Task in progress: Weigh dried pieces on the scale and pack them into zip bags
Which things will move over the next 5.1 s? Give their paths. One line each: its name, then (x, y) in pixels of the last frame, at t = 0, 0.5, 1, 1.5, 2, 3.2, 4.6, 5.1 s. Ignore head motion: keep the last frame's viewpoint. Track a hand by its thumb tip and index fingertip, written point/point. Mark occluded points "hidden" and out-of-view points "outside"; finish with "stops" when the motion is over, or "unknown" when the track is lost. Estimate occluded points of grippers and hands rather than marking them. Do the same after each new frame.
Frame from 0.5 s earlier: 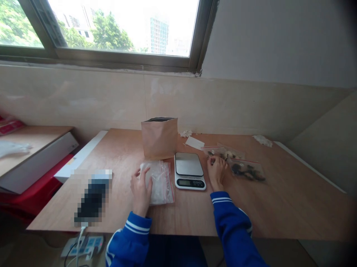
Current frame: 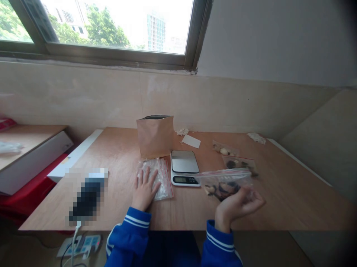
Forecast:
clear zip bag of dried pieces: (224, 185) (195, 195) (166, 177) (164, 179) (171, 182) (156, 161) (151, 159) (151, 159)
small bunch of tan and dark dried slices: hidden hidden hidden hidden hidden hidden (161, 144) (153, 116)
left hand: (159, 184)/(157, 172) (174, 185)/(176, 180) (173, 179)/(174, 182) (172, 180)/(173, 188) (178, 186)/(178, 196) (148, 158)/(157, 161) (144, 160)/(153, 163) (144, 161)/(152, 162)
right hand: (245, 187)/(248, 191) (208, 180)/(208, 180) (176, 184)/(173, 179) (172, 184)/(170, 186) (180, 183)/(176, 185) (164, 159)/(160, 157) (162, 143)/(162, 143) (156, 115)/(153, 116)

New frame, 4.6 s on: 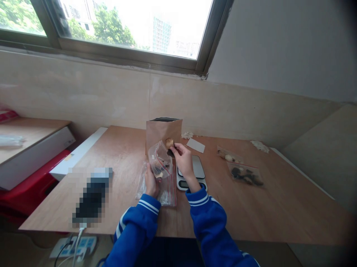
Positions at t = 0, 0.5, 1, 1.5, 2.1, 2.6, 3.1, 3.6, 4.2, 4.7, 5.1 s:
clear zip bag of dried pieces: (160, 161) (159, 161) (161, 162) (161, 161) (166, 159) (168, 158) (171, 160) (170, 162) (169, 163) (164, 160) (163, 160)
small bunch of tan and dark dried slices: (170, 146) (163, 117) (164, 120) hidden hidden hidden hidden hidden hidden hidden hidden
handful of brown dried slices: hidden hidden hidden hidden hidden hidden hidden hidden (174, 165) (179, 152) (178, 110)
left hand: (151, 161)/(159, 165) (149, 163)/(157, 164) (150, 162)/(157, 162) (149, 164)/(157, 163) (167, 169)/(161, 159) (163, 165)/(161, 163) (167, 167)/(164, 161) (164, 166)/(161, 163) (160, 163)/(162, 160) (158, 162)/(162, 160) (156, 163)/(161, 160)
right hand: (171, 146)/(170, 145) (166, 117)/(162, 118) (168, 119)/(161, 120) (166, 152)/(161, 155) (161, 164)/(158, 159) (166, 160)/(165, 156) (166, 161)/(166, 160) (166, 160)/(171, 164) (162, 170)/(161, 165) (171, 156)/(171, 154) (170, 109)/(172, 110)

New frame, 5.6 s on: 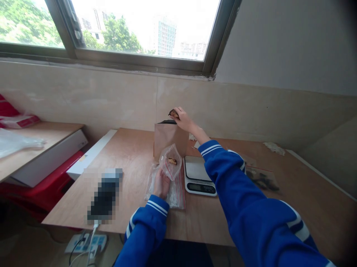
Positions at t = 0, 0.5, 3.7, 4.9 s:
handful of brown dried slices: (174, 114) (174, 125) hidden hidden
thin brown dried slice: (172, 161) (171, 162) hidden (181, 117)
right hand: (170, 117)/(170, 116) (170, 125)/(169, 125) (178, 124)/(173, 125) (180, 119)/(175, 115)

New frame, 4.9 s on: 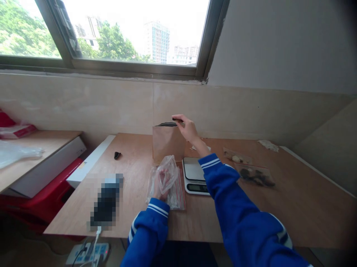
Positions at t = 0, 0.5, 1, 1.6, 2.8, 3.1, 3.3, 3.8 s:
clear zip bag of dried pieces: hidden hidden (171, 180) (166, 182) (167, 187) stops
small black dried piece: (117, 156) (117, 156) (117, 156) (118, 156) (175, 122) hidden hidden hidden
right hand: (177, 122)/(172, 118) (182, 131)/(176, 129) (183, 156)/(184, 151) (171, 185)/(177, 176) (202, 208)/(195, 203) (201, 208)/(195, 204) (189, 204)/(184, 195) (179, 187)/(174, 183)

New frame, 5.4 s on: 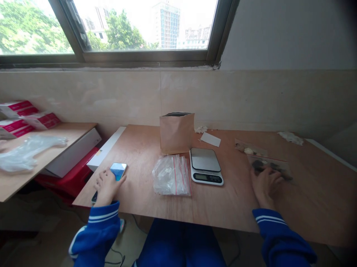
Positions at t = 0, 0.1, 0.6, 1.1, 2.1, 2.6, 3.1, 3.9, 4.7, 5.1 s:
clear zip bag of dried pieces: (269, 168) (270, 168) (288, 209) (235, 210) (210, 189) (221, 192) (189, 165) (177, 165) stops
handful of dark dried pieces: hidden hidden hidden hidden hidden hidden (187, 166) (180, 167) (189, 139) (178, 101)
right hand: (253, 169)/(263, 168) (256, 168)/(260, 168) (307, 198)/(315, 203) (247, 180)/(245, 183) (215, 189)/(206, 186) (239, 180)/(227, 183) (190, 167)/(183, 161) (175, 172)/(174, 166) (183, 141)/(185, 132) (174, 101)/(175, 92)

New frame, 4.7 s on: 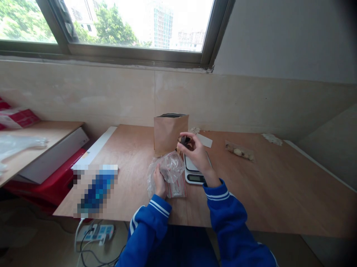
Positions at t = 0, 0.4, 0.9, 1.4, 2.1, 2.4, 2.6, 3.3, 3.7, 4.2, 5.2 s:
clear zip bag of dried pieces: (171, 168) (172, 168) (172, 168) (172, 167) (174, 157) (180, 157) (178, 156) (167, 159) (168, 161) (169, 159) (170, 175)
handful of dark dried pieces: (184, 141) (173, 102) (170, 116) hidden hidden hidden hidden hidden hidden hidden hidden
dark-rimmed tan dried slice: hidden hidden hidden hidden hidden (185, 166) (185, 164) (167, 105) (164, 115) hidden hidden
left hand: (160, 163)/(166, 166) (160, 163)/(166, 169) (160, 163)/(166, 168) (160, 163)/(168, 168) (171, 168)/(166, 154) (177, 167)/(172, 154) (176, 165)/(178, 161) (165, 167)/(166, 169) (166, 168)/(167, 170) (171, 173)/(173, 172) (164, 157)/(162, 156)
right hand: (179, 143)/(181, 134) (169, 102)/(170, 93) (166, 116)/(165, 112) (169, 119)/(169, 122) (179, 162)/(173, 165) (175, 170)/(172, 164) (176, 167)/(174, 163) (171, 107)/(166, 102) (169, 116)/(166, 116) (175, 155)/(181, 144) (186, 161)/(184, 162)

